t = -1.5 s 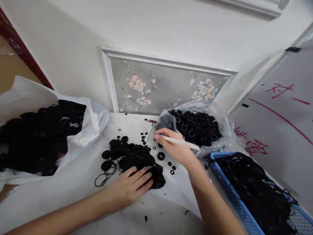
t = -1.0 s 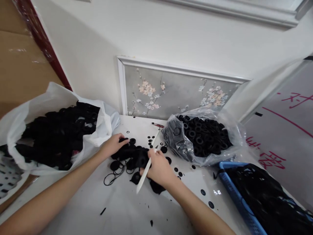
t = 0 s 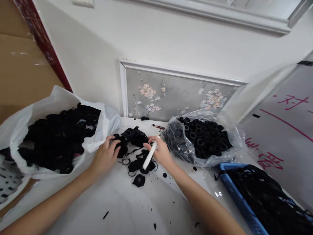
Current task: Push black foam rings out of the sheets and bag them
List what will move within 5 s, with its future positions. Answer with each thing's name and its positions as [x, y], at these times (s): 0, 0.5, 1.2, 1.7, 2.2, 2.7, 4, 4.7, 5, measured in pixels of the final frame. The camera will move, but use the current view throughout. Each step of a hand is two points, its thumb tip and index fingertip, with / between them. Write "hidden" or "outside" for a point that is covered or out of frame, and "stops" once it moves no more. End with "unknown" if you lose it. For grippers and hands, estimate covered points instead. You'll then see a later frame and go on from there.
white stick tool: [150, 155] [169, 186] [176, 173] [174, 171] [169, 191] [185, 176] [174, 172] stops
black foam piece with rings: [141, 163] [141, 163] [147, 164] [148, 164] [148, 166] [146, 167] [151, 160] hidden hidden
small round black foam piece: [139, 180] [139, 180] [139, 180] [139, 180] [139, 180] [139, 180] [144, 178] [147, 169] [147, 169]
left hand: [120, 146]/[121, 144] [125, 152]/[122, 148] [150, 167]/[152, 156] [152, 169]/[152, 157] [152, 170]/[152, 156] [152, 173]/[152, 154] [151, 185]/[146, 175] [149, 175]/[148, 152] [149, 176]/[149, 152]
right hand: [145, 145]/[148, 144] [160, 163]/[155, 163] [158, 165]/[158, 167] [156, 167]/[155, 169] [154, 172]/[152, 173] [169, 162]/[168, 161] [169, 157]/[167, 157] [154, 174]/[152, 172] [153, 175]/[151, 173]

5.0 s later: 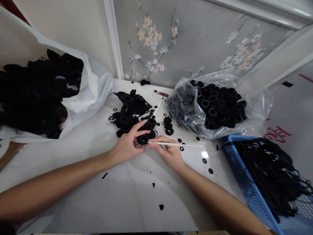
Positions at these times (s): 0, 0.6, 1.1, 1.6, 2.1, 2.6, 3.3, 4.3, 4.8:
white stick tool: [174, 144] [171, 156] [186, 164] [180, 141] [180, 145] [175, 155] [186, 145] [152, 168] [153, 156]
left hand: [145, 145]/[146, 121] [146, 146]/[148, 122] [145, 145]/[151, 125] [146, 144]/[143, 119] [149, 145]/[146, 122] [151, 145]/[147, 125] [143, 136]/[141, 134] [166, 107]/[163, 107] [157, 88]/[154, 88]
right hand: [150, 144]/[148, 143] [148, 149]/[145, 146] [163, 139]/[160, 137] [160, 137]/[157, 138] [157, 140]/[153, 139] [158, 138]/[152, 140] [166, 131]/[161, 133] [135, 161]/[135, 158] [137, 154]/[136, 153]

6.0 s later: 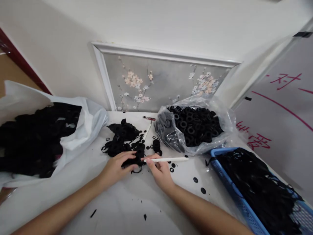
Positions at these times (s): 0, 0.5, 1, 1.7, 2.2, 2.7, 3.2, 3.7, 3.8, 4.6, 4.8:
white stick tool: [165, 159] [166, 165] [170, 174] [164, 174] [161, 179] [174, 172] [163, 182] [167, 171] [167, 170] [156, 188] [163, 175]
left hand: [136, 165]/[135, 160] [138, 168]/[139, 157] [137, 163]/[138, 161] [136, 170]/[134, 149] [136, 172]/[140, 157] [137, 170]/[140, 164] [138, 171]/[139, 172] [133, 171]/[135, 174] [131, 167]/[133, 165] [131, 164]/[134, 167] [126, 165]/[132, 166]
right hand: [147, 160]/[143, 161] [146, 165]/[142, 164] [150, 170]/[145, 167] [142, 172]/[137, 170] [140, 177]/[134, 177] [152, 161]/[147, 156] [140, 171]/[138, 160] [145, 159]/[145, 154] [146, 158]/[146, 152] [138, 172]/[135, 161] [146, 158]/[145, 149]

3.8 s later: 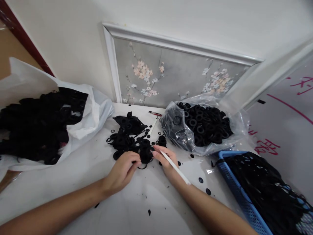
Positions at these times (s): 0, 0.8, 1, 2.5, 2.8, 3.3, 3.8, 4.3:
white stick tool: [174, 166] [163, 183] [170, 171] [170, 189] [179, 173] [172, 174] [177, 168] [179, 190]
left hand: [137, 160]/[140, 159] [138, 157]/[140, 161] [133, 158]/[138, 159] [132, 147]/[127, 154] [147, 162]/[146, 165] [147, 169]/[146, 160] [143, 165]/[145, 153] [142, 175]/[136, 166]
right hand: [153, 152]/[152, 147] [144, 166]/[142, 154] [153, 153]/[152, 143] [144, 181]/[137, 168] [158, 155]/[157, 147] [151, 168]/[149, 155] [164, 154]/[153, 150] [157, 175]/[156, 170]

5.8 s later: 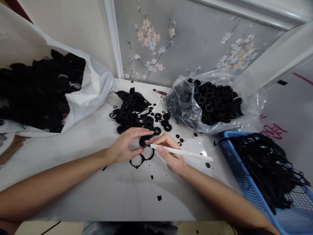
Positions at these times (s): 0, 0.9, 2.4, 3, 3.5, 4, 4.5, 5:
white stick tool: [180, 152] [178, 148] [173, 143] [184, 153] [191, 147] [165, 134] [166, 134] [168, 173]
black foam strip: hidden hidden [143, 128] [142, 131] [148, 155] [148, 154] [149, 153] [146, 153]
left hand: [144, 145]/[151, 133] [142, 139]/[144, 128] [140, 128]/[143, 125] [133, 119]/[133, 126] [139, 146]/[145, 141] [138, 150]/[143, 147] [139, 149]/[145, 145] [139, 151]/[141, 146]
right hand: [157, 148]/[153, 147] [160, 142]/[157, 143] [168, 129]/[162, 117] [153, 142]/[152, 141] [162, 135]/[159, 137] [145, 143]/[144, 145] [144, 144]/[143, 145] [146, 150]/[142, 152]

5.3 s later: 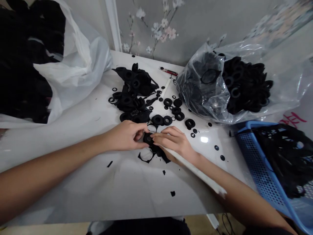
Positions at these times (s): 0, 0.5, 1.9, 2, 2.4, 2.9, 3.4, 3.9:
white stick tool: [192, 168] [197, 141] [197, 136] [196, 136] [191, 170] [199, 183] [213, 134] [202, 138]
left hand: [148, 146]/[145, 139] [147, 146]/[147, 136] [150, 132]/[152, 122] [153, 138]/[156, 129] [156, 149]/[159, 141] [154, 146]/[159, 136] [147, 146]/[155, 142] [148, 147]/[159, 148]
right hand: [158, 143]/[151, 144] [173, 126]/[167, 126] [167, 143]/[163, 142] [166, 144]/[162, 142] [163, 152]/[157, 150] [167, 149]/[157, 148] [179, 136]/[176, 136] [171, 143]/[166, 142]

